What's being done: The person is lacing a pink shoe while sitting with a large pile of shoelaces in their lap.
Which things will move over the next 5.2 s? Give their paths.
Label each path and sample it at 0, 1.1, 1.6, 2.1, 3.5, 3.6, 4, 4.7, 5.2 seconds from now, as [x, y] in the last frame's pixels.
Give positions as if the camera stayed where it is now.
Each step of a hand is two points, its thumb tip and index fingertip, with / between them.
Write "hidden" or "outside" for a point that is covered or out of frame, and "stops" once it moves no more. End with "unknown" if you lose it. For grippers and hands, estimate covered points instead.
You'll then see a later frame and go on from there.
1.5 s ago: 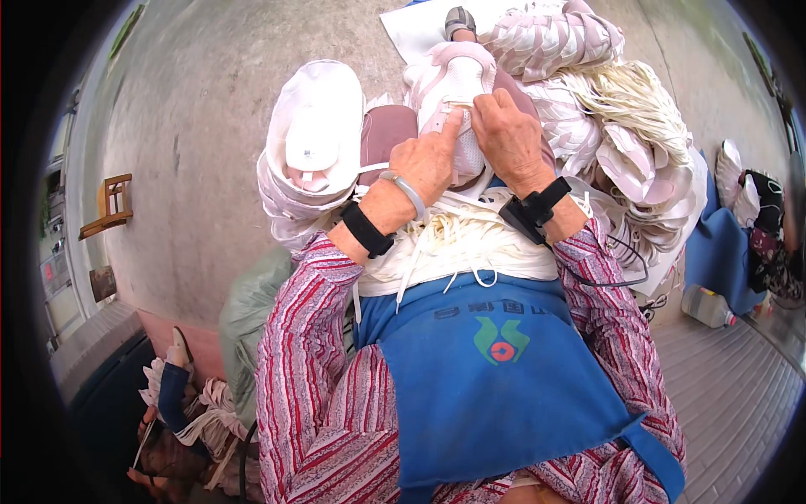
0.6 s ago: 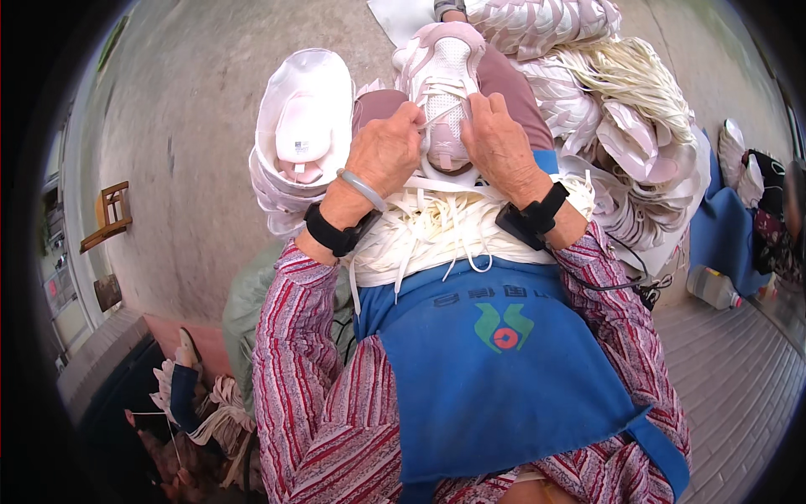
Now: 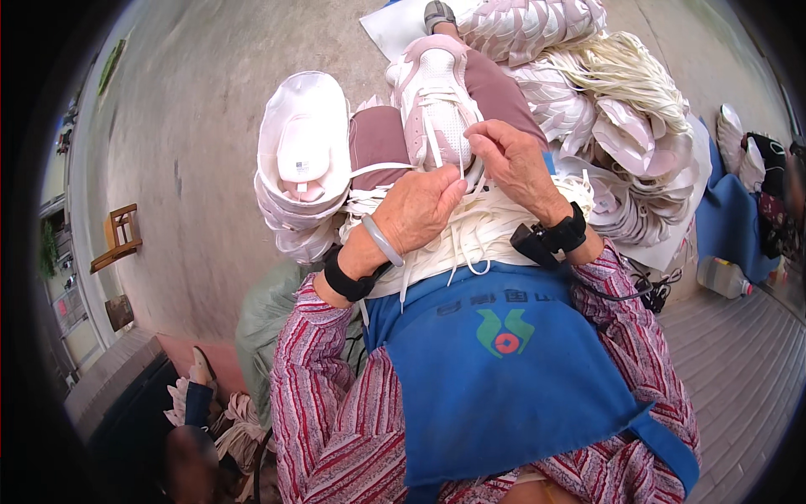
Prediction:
left hand: [463, 188]/[451, 192] [502, 211]/[491, 240] [182, 223]/[188, 233] [140, 276]/[141, 265] [406, 118]/[401, 119] [407, 116]/[402, 118] [413, 114]/[407, 115] [421, 134]/[404, 105] [418, 139]/[414, 119]
right hand: [474, 144]/[474, 127] [460, 131]/[433, 143] [542, 106]/[540, 110] [570, 91]/[569, 92] [482, 118]/[486, 119] [482, 117]/[487, 119] [480, 110]/[485, 115] [468, 126]/[482, 104] [473, 127]/[472, 115]

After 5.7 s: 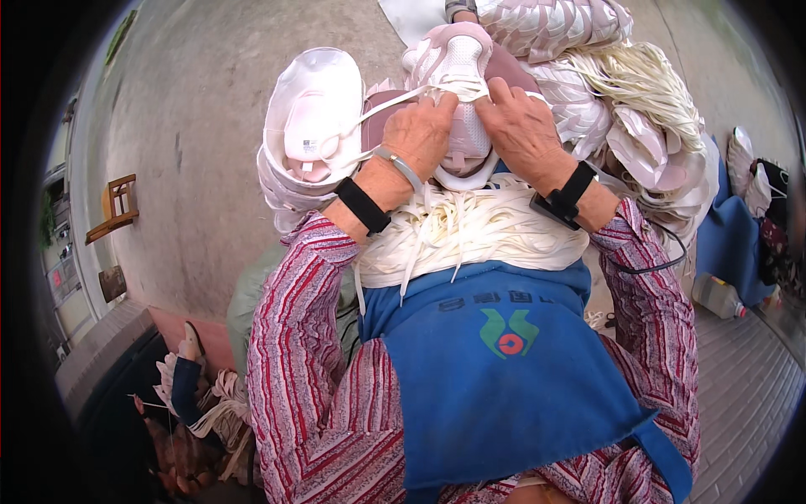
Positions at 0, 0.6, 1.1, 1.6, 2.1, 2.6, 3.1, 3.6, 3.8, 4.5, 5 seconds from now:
left hand: [436, 119]/[444, 105] [470, 187]/[467, 183] [472, 192]/[474, 187] [452, 165]/[467, 157] [463, 180]/[464, 180] [464, 168]/[459, 164] [456, 130]/[452, 115] [456, 122]/[453, 112] [452, 118]/[449, 108] [427, 123]/[427, 112] [416, 116]/[417, 112]
right hand: [492, 118]/[486, 106] [485, 206]/[485, 201] [482, 163]/[481, 161] [507, 132]/[503, 124] [486, 119]/[488, 116] [481, 117]/[484, 117] [482, 117]/[484, 123] [477, 110]/[474, 102] [476, 117]/[472, 106] [540, 123]/[542, 115] [513, 124]/[514, 119]

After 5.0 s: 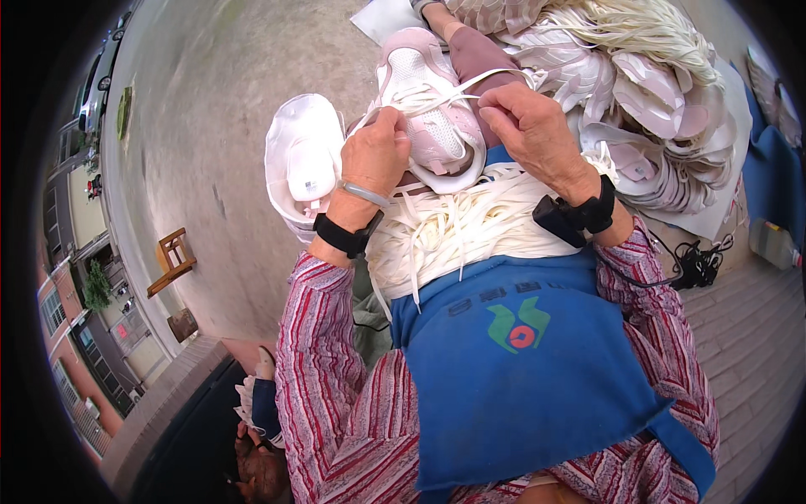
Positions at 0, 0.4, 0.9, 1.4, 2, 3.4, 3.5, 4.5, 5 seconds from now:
left hand: [398, 131]/[398, 126] [404, 131]/[407, 120] [423, 126]/[420, 114] [422, 122]/[418, 117] [408, 144]/[405, 144] [417, 128]/[409, 127] [417, 128]/[409, 127] [423, 121]/[420, 115] [427, 117]/[422, 116]
right hand: [484, 114]/[486, 108] [434, 127]/[432, 113] [455, 118]/[456, 113] [446, 115]/[450, 110] [437, 125]/[430, 112] [413, 237]/[409, 229] [422, 212]/[419, 206] [443, 111]/[455, 110] [447, 112]/[452, 107]

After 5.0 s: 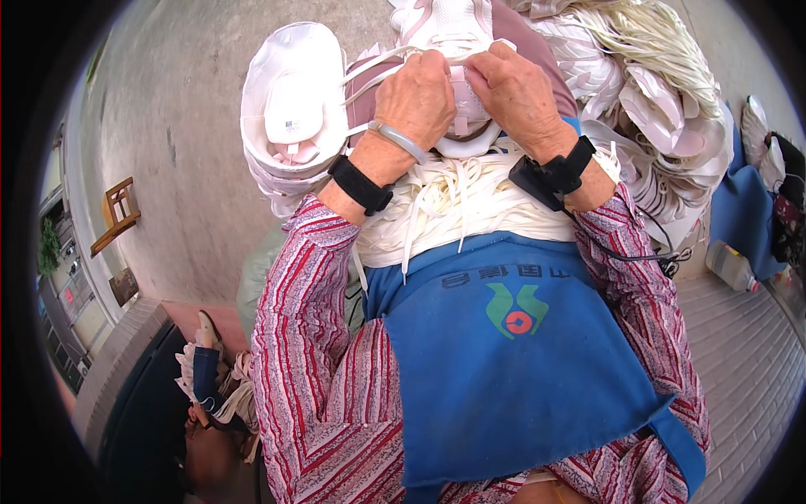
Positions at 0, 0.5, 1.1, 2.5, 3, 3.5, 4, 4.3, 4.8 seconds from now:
left hand: [445, 74]/[438, 73] [442, 71]/[436, 68] [442, 68]/[439, 61] [425, 117]/[403, 134] [256, 154]/[266, 176] [359, 77]/[354, 70] [443, 56]/[437, 49] [440, 47]/[427, 49] [428, 60]/[408, 73]
right hand: [468, 74]/[474, 71] [470, 75]/[473, 73] [468, 75]/[474, 73] [571, 39]/[560, 44] [708, 109]/[705, 112] [497, 75]/[499, 56] [472, 79]/[470, 60] [471, 88]/[464, 65] [491, 89]/[497, 79]

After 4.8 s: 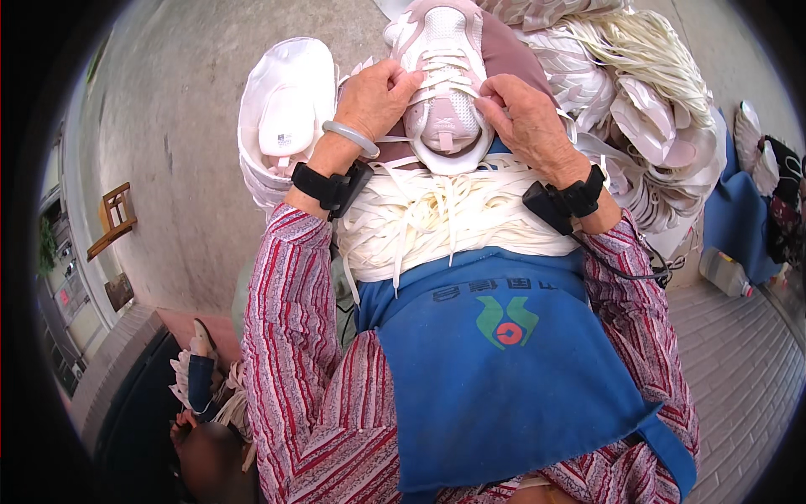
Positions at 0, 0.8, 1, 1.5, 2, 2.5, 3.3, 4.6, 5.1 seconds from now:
left hand: [420, 76]/[400, 89] [429, 101]/[421, 96] [431, 107]/[428, 101] [410, 97]/[406, 88] [414, 99]/[421, 90] [425, 121]/[429, 96] [397, 123]/[387, 101] [142, 183]/[150, 206] [321, 102]/[335, 94]
right hand: [481, 106]/[487, 95] [498, 92]/[495, 85] [510, 126]/[507, 122] [475, 114]/[485, 94] [492, 100]/[498, 93] [472, 94]/[477, 75] [479, 92]/[481, 71] [516, 103]/[514, 99] [501, 88]/[499, 84]

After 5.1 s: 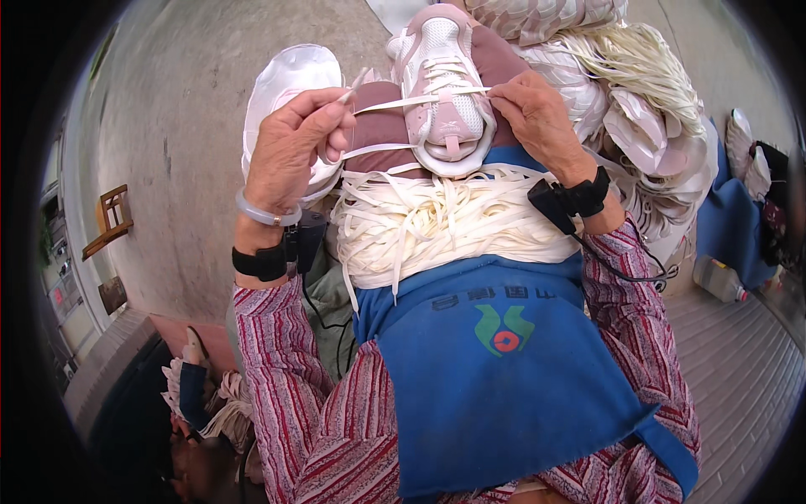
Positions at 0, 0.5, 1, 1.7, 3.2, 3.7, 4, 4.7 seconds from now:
white shoelace: [446, 91] [444, 92] [444, 91] [452, 86] [445, 83] [446, 84] [438, 94] [475, 101]
left hand: [328, 108]/[341, 102] [409, 116]/[402, 122] [403, 114]/[398, 123] [417, 100]/[410, 100] [412, 100]/[410, 102] [417, 105]/[410, 105] [410, 117]/[407, 140] [565, 234]/[551, 228]
right hand: [498, 101]/[497, 96] [486, 97]/[487, 96] [488, 94]/[494, 93] [493, 114]/[499, 105] [440, 111]/[437, 105] [436, 111]/[441, 115] [471, 159]/[468, 163] [601, 204]/[587, 196]

